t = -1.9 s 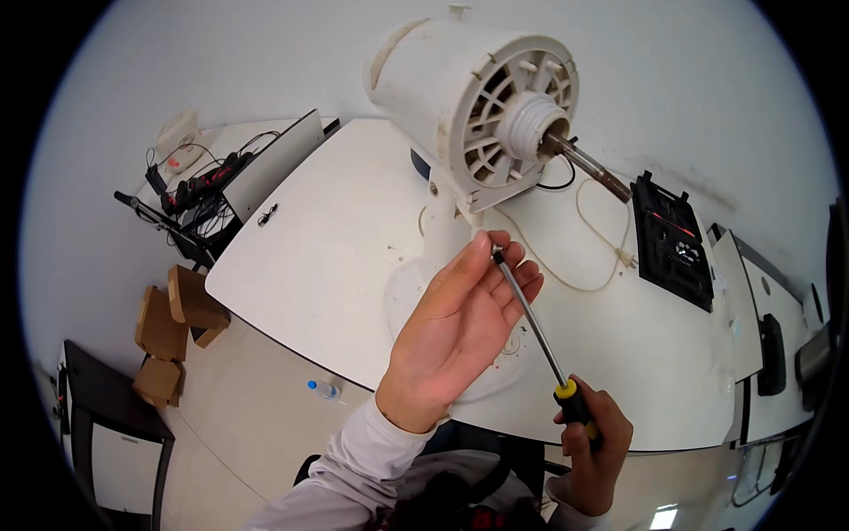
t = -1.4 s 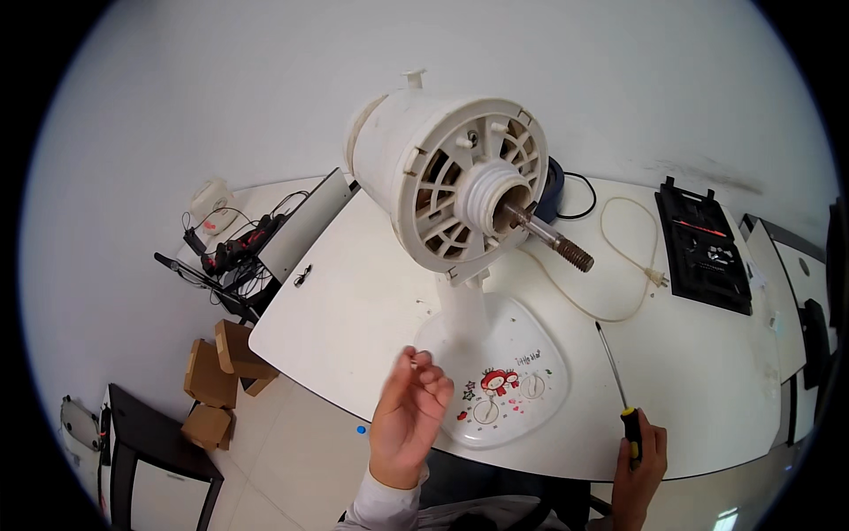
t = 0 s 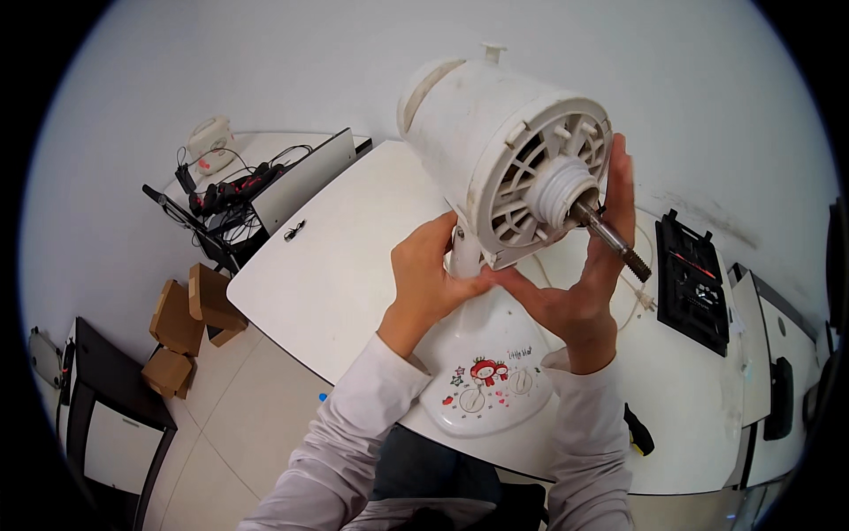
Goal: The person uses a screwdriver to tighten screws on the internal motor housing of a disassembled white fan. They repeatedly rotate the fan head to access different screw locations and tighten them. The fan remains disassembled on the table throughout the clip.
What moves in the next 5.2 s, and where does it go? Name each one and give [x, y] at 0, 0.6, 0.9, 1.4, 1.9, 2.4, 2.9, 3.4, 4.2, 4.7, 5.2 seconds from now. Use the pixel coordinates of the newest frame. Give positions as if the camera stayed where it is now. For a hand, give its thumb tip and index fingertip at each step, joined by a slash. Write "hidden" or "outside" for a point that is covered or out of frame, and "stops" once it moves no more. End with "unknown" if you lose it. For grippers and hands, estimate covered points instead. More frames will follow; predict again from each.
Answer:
white disassembled fan: [494, 219] [475, 215] [478, 208] [482, 195] [456, 185] [435, 182] [475, 165] [429, 222] [486, 208] stops
left hand: [505, 272]/[463, 211] [503, 268]/[479, 226] [498, 258]/[474, 222] [508, 265]/[476, 218] [498, 271]/[470, 239] [493, 273]/[469, 265] [491, 260]/[465, 241] [492, 283]/[473, 246] [388, 278]/[400, 271] [451, 347]/[493, 321] [479, 353]/[510, 335]
right hand: [489, 261]/[598, 182] [490, 229]/[570, 169] [489, 221]/[563, 175] [474, 243]/[494, 197] [475, 219]/[485, 185] [467, 216]/[464, 172] [505, 209]/[517, 184] [592, 134]/[590, 92] [654, 275]/[662, 227] [486, 384]/[477, 363] [544, 377]/[540, 359]

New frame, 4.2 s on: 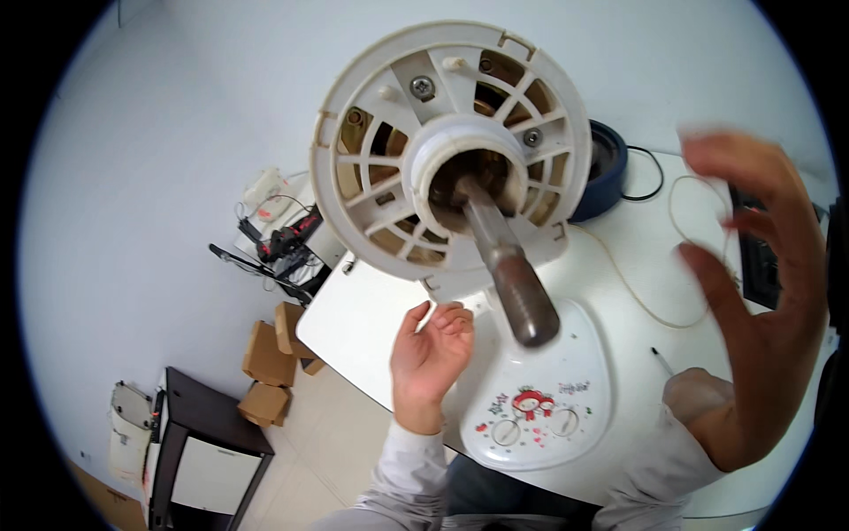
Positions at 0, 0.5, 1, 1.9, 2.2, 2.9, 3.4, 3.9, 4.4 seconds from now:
white disassembled fan: [462, 259] [462, 259] [462, 259] [510, 212] [503, 258] stops
black and yellow screwdriver: [663, 364] [663, 364] [663, 364] [663, 364] [663, 364] [663, 364] [570, 452] [539, 447] [546, 443]
small metal screw: hidden hidden hidden [527, 206] [546, 294] [506, 364] [491, 387] stops
left hand: [424, 303]/[433, 295] [481, 377]/[532, 341] [511, 383]/[552, 355] [488, 243]/[370, 145] [440, 326]/[315, 236] [484, 407]/[503, 397] [461, 389]/[492, 386] [459, 389]/[486, 388] [466, 393]/[490, 389]
right hand: [710, 274]/[705, 199] [525, 414]/[511, 393] [582, 411]/[574, 391] [543, 238]/[553, 195] [557, 310]/[563, 264] [708, 423]/[729, 393] [671, 478]/[688, 447] [643, 478]/[660, 447] [638, 474]/[655, 444]

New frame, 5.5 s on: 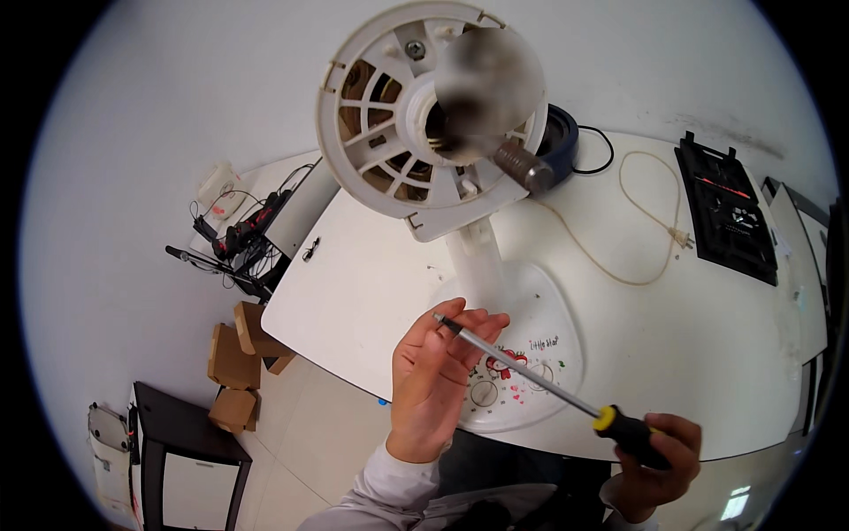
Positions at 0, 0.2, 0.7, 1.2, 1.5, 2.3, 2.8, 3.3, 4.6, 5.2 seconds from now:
white disassembled fan: [454, 199] [454, 199] [446, 199] [449, 199] [455, 198] [473, 185] [475, 175] [467, 182] [461, 114] [462, 115]
black and yellow screwdriver: [570, 398] [666, 350] [700, 299] hidden [808, 352] [725, 342] [687, 285] [688, 314] [485, 124] [540, 100]
small metal screw: [436, 316] [499, 216] [471, 182] [470, 180] [470, 174] [472, 165] [478, 164] hidden [429, 93] [440, 95]
left hand: [431, 336]/[457, 302] [423, 306]/[387, 247] [485, 245]/[409, 168] [495, 229]/[475, 193] [496, 230]/[491, 208] [496, 221]/[465, 172] [496, 216]/[472, 175] [486, 214]/[460, 174] [478, 139]/[403, 117] [481, 140]/[407, 117]
right hand: [613, 447]/[658, 436] [678, 429]/[724, 408] [687, 396]/[732, 367] [720, 422]/[764, 399] [735, 418]/[784, 398] [748, 410]/[810, 305] [800, 331]/[782, 299] [786, 343]/[787, 334] [682, 258]/[676, 159] [699, 175]/[699, 128]

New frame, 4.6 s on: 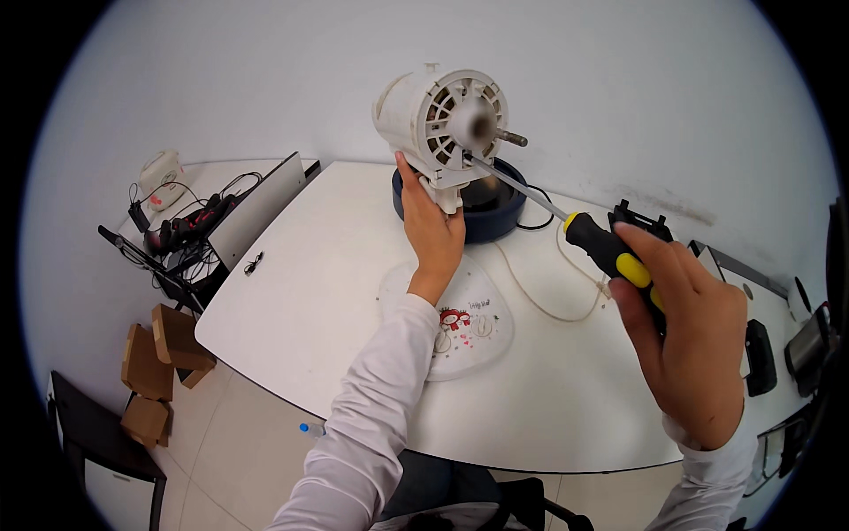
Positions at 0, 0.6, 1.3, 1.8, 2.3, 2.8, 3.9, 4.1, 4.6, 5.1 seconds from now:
white disassembled fan: [448, 166] [449, 167] [458, 170] [455, 170] [440, 176] [428, 177] [416, 181] stops
black and yellow screwdriver: [566, 219] [584, 204] [594, 197] [588, 211] [579, 220] [580, 216] [565, 238] [572, 236] [570, 238] [578, 227]
right hand: [630, 304]/[640, 245] [648, 252]/[655, 223] [654, 238]/[658, 222] [648, 282]/[655, 227] [626, 287]/[639, 244] [627, 278]/[638, 230] [617, 306]/[632, 258] [623, 301]/[637, 250] [635, 303]/[640, 262] [627, 289]/[640, 235]

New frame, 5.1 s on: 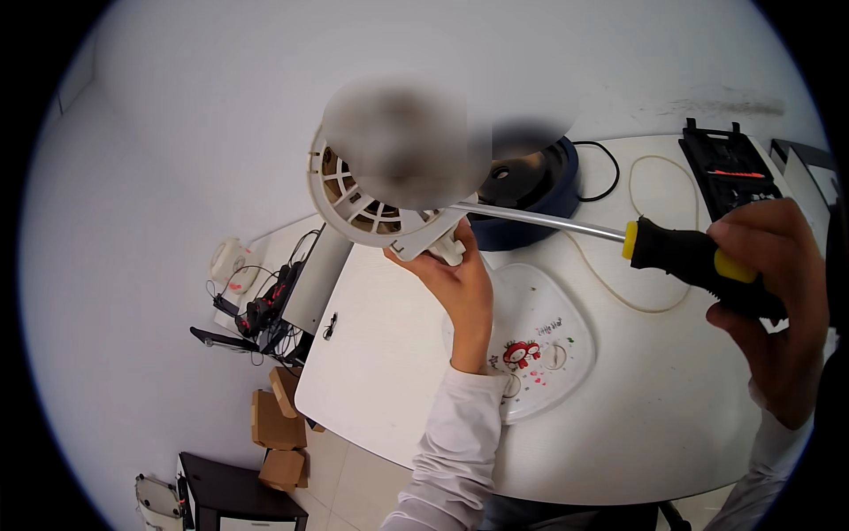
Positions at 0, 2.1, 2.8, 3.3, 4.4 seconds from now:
white disassembled fan: [415, 226] [448, 191] [448, 192] [440, 198] hidden
black and yellow screwdriver: [621, 236] [609, 240] [610, 275] [626, 262] [609, 274]
small metal screw: hidden hidden [415, 206] [445, 198] [427, 194]
left hand: [465, 222]/[393, 214] [472, 208]/[388, 198] [477, 216]/[391, 197] [478, 228]/[383, 206] unknown
right hand: [712, 317]/[721, 229] [737, 366]/[759, 282] [714, 388]/[728, 331] [755, 321]/[716, 325] [710, 377]/[703, 325]

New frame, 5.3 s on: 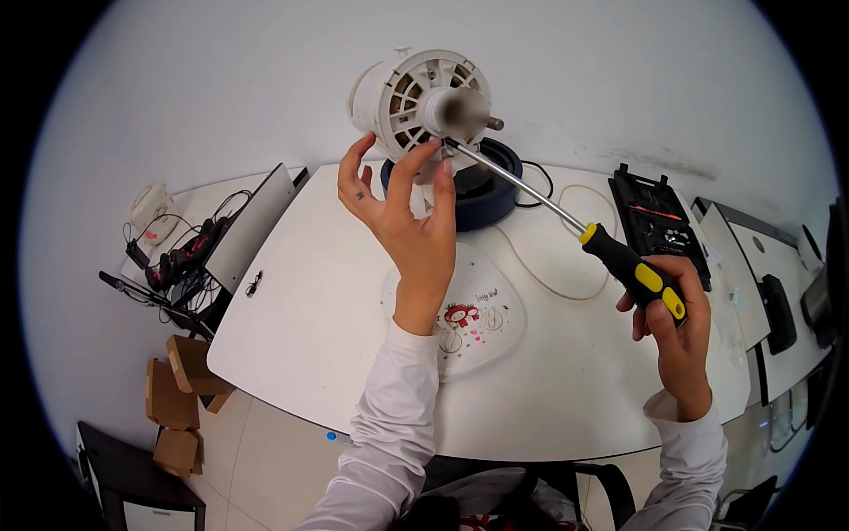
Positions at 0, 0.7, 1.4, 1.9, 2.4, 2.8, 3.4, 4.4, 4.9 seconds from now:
white disassembled fan: [424, 130] [428, 153] [430, 160] [430, 160] [430, 160] [430, 160] [418, 112] [416, 130] [422, 132]
black and yellow screwdriver: [578, 226] [581, 275] [625, 288] [682, 275] [676, 177] [639, 160] [613, 151] [597, 140] [605, 151]
small metal screw: [444, 139] [460, 202] [554, 208] hidden hidden hidden hidden hidden hidden
left hand: [449, 166]/[438, 149] [470, 178]/[465, 162] [557, 214]/[553, 210] [562, 273]/[565, 271] [555, 266]/[561, 243] [447, 148]/[394, 74] [451, 138]/[459, 112] [450, 145]/[464, 118] [458, 144]/[466, 119]
right hand: [652, 297]/[644, 264] [654, 330]/[640, 303] [682, 337]/[658, 323] [697, 321]/[687, 315] [739, 244]/[742, 213] [748, 220]/[737, 171] [730, 197]/[715, 154] [715, 203]/[699, 154] [711, 224]/[712, 172]

